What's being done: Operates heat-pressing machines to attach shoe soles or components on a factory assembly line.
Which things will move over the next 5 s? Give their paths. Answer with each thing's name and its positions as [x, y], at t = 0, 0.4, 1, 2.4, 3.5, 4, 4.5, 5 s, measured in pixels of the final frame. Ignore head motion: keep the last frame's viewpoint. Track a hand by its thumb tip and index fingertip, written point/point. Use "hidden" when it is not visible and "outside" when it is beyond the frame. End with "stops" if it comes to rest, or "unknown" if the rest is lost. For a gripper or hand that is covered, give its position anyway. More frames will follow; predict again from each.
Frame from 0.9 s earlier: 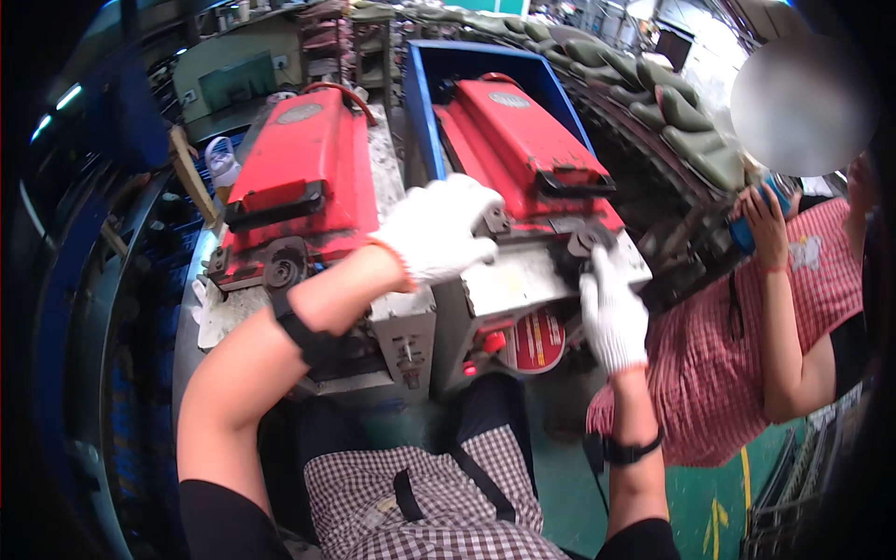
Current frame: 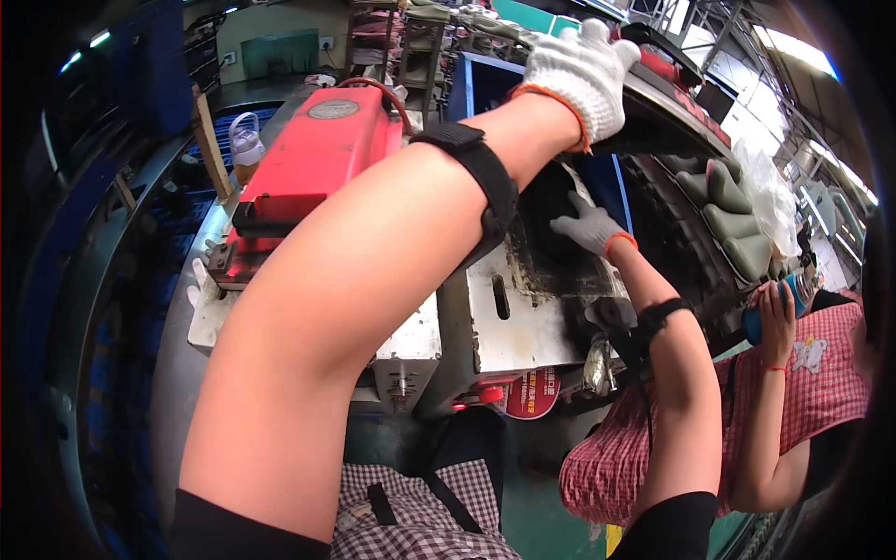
red press lid with black handle: [658, 84] [558, 101] [558, 101] [558, 101] [639, 118] [620, 121] [632, 156] [565, 199]
olive rubber shoe with black sole: [557, 210] [551, 255] [127, 364] hidden hidden hidden hidden hidden
dark rubber shoe with black sole: hidden hidden hidden [116, 457] [568, 220] [552, 216] [577, 221] hidden
left hand: [608, 82]/[622, 48] [528, 291]/[463, 204] [133, 368]/[120, 361] [109, 471]/[109, 458] [564, 102]/[541, 37] [644, 63]/[639, 38] [618, 125]/[646, 78] [553, 260]/[596, 224]
right hand: [552, 221]/[571, 192] [617, 285]/[585, 280] [366, 397]/[410, 272] [449, 370]/[459, 331] [572, 207]/[589, 183] [535, 220]/[554, 187] [580, 308]/[599, 263] [581, 374]/[581, 359]

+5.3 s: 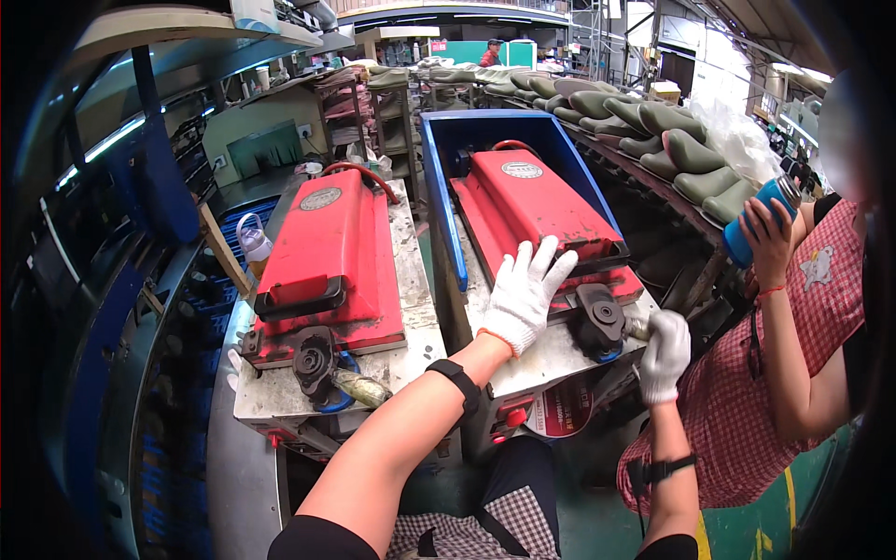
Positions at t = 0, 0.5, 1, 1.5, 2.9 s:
cam locking lever with taped handle: [633, 326] [653, 328] stops
left hand: [538, 291]/[566, 252] [537, 330]/[553, 272] [336, 302]/[318, 300] [353, 298]/[326, 297] [351, 296]/[323, 299]
right hand: [655, 331]/[654, 317] [593, 268]/[587, 255] stops

